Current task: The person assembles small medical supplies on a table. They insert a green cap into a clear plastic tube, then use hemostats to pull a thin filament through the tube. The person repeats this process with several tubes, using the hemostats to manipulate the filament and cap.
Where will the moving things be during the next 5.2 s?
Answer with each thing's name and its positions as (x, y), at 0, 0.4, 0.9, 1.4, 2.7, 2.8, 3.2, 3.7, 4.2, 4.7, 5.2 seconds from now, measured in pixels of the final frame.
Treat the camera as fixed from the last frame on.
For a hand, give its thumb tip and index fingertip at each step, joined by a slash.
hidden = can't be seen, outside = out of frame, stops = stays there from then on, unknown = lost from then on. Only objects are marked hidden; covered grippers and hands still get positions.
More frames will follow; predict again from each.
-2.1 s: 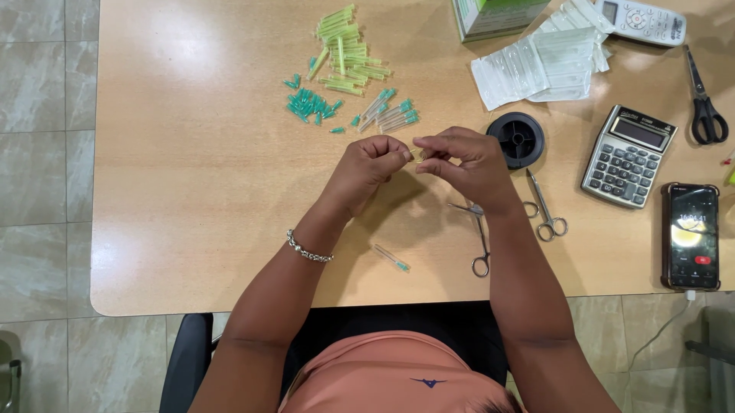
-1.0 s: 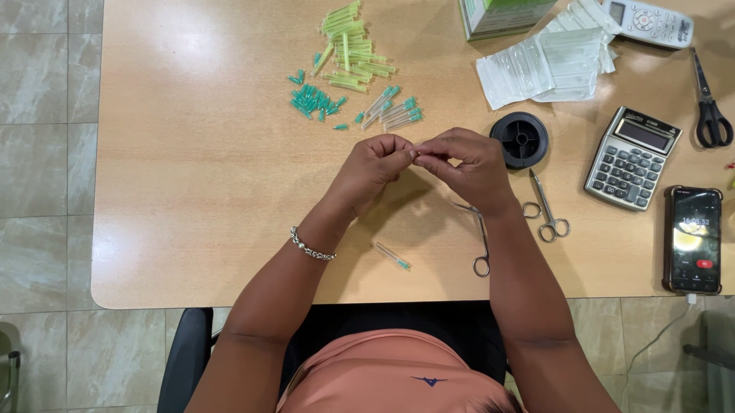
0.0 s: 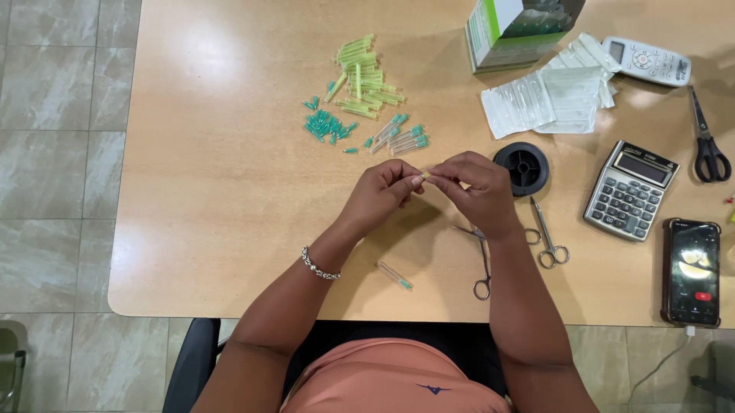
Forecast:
black spool of green filament: (521, 169) (521, 169) (521, 169) (521, 169) (521, 169) (521, 169) (519, 162) (464, 163) (452, 168) (468, 162) (465, 163)
small yellow-green plastic tube: (424, 176) (427, 174) (421, 173) (423, 172) (388, 98) (392, 97) hidden hidden hidden hidden hidden
left hand: (418, 179)/(422, 180) (421, 179)/(424, 178) (419, 176)/(423, 176) (421, 174)/(424, 175) (373, 103)/(382, 102) (377, 95)/(382, 90) (422, 152)/(419, 140) (444, 184)/(443, 171) (421, 179)/(428, 170) (403, 164)/(413, 155) (431, 186)/(433, 176)
right hand: (430, 177)/(432, 169) (430, 177)/(434, 167) (421, 175)/(425, 171) (426, 170)/(432, 166) (525, 140)/(524, 132) (533, 152)/(542, 133) (501, 186)/(531, 129) (444, 200)/(484, 120) (449, 187)/(471, 132) (472, 170)/(490, 141) (472, 168)/(486, 143)

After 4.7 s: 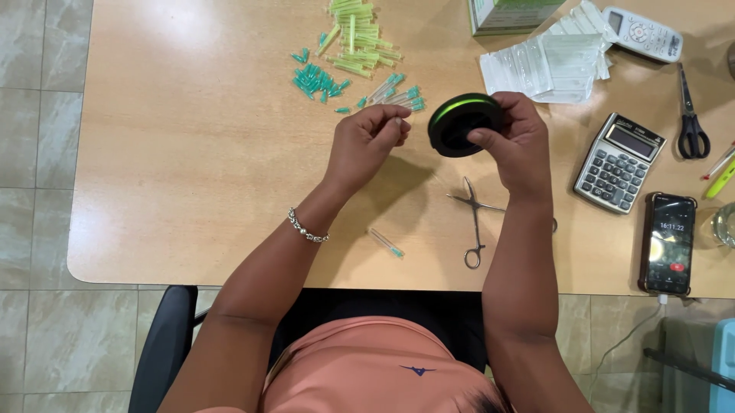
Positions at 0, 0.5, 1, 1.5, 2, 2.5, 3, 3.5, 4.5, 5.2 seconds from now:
black spool of green filament: (465, 125) (463, 125) (452, 125) (473, 107) (500, 91) (580, 78) (602, 84) (615, 88) (627, 100) (579, 93)
thin green filament strand: (418, 117) (421, 116) (423, 115) (426, 114) (411, 73) hidden hidden hidden hidden hidden
left hand: (400, 122)/(410, 114) (429, 147)/(431, 137) (412, 136)/(413, 135) (400, 114)/(414, 115) (349, 86)/(352, 95) (236, 48)/(245, 60) (176, 52)/(194, 62) (110, 55)/(131, 63) unknown
right hand: (470, 133)/(489, 103) (470, 130)/(485, 105) (450, 129)/(472, 110) (482, 111)/(493, 101) (515, 100)/(514, 83) (591, 91)/(591, 79) (598, 95)/(612, 80) (623, 96)/(630, 82) (633, 109)/(631, 106) (571, 102)/(603, 93)

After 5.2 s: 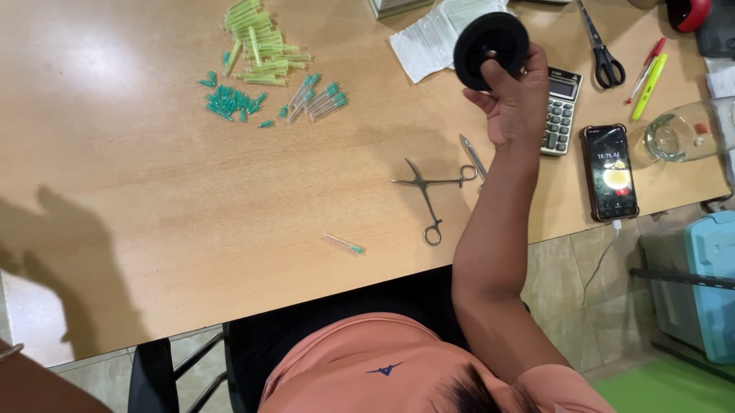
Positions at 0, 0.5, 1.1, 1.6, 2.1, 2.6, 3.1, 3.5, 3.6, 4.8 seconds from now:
black spool of green filament: (491, 52) (459, 54) (451, 87) (464, 103) stops
small steel scissors: (474, 159) (474, 159) (474, 159) (474, 159) (494, 169) (512, 175) (450, 157) (477, 170) (493, 170) (505, 179)
thin green filament strand: hidden (372, 68) (225, 172) (219, 173) (230, 171) (223, 169) (216, 167) (210, 165) (214, 166) (412, 149)
left hand: (50, 206)/(55, 210) (462, 122)/(469, 103) (434, 119)/(431, 119) (428, 122)/(426, 125) (429, 127)/(427, 124) (431, 126)/(428, 124) (431, 125)/(428, 125) (433, 116)/(429, 116) (434, 110)/(431, 112) (405, 152)/(412, 151)
right hand: (483, 62)/(511, 46) (452, 70)/(482, 49) (450, 90)/(470, 77) (466, 110)/(499, 123) (504, 192)/(504, 181) (503, 187)/(509, 180) (448, 152)/(444, 177) (463, 184)/(468, 178) (477, 188)/(486, 179) (408, 165)/(415, 150)

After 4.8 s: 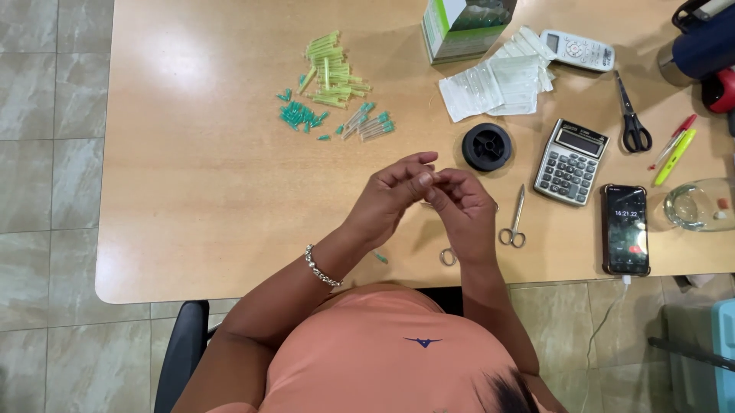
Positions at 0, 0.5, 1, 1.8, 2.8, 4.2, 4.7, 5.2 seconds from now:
needle with green hub: (380, 257) (385, 248) (394, 187) (448, 171) (412, 135) (422, 144) (421, 146) (414, 135)
thin green filament strand: (434, 176) (443, 180) (407, 178) (400, 162) (459, 175) (444, 171) (440, 171) (446, 173)
left hand: (428, 177)/(434, 177) (379, 245)/(379, 236) (389, 186)/(389, 181) (367, 163)/(366, 159) (418, 140)/(420, 122) (429, 143)/(428, 130) (428, 144)/(428, 131) (422, 135)/(419, 121)
right hand: (429, 188)/(437, 177) (450, 176)/(453, 173) (409, 188)/(412, 174) (459, 167)/(458, 163) (462, 177)/(467, 171) (447, 171)/(449, 173) (445, 171)/(448, 172) (445, 176)/(456, 174)

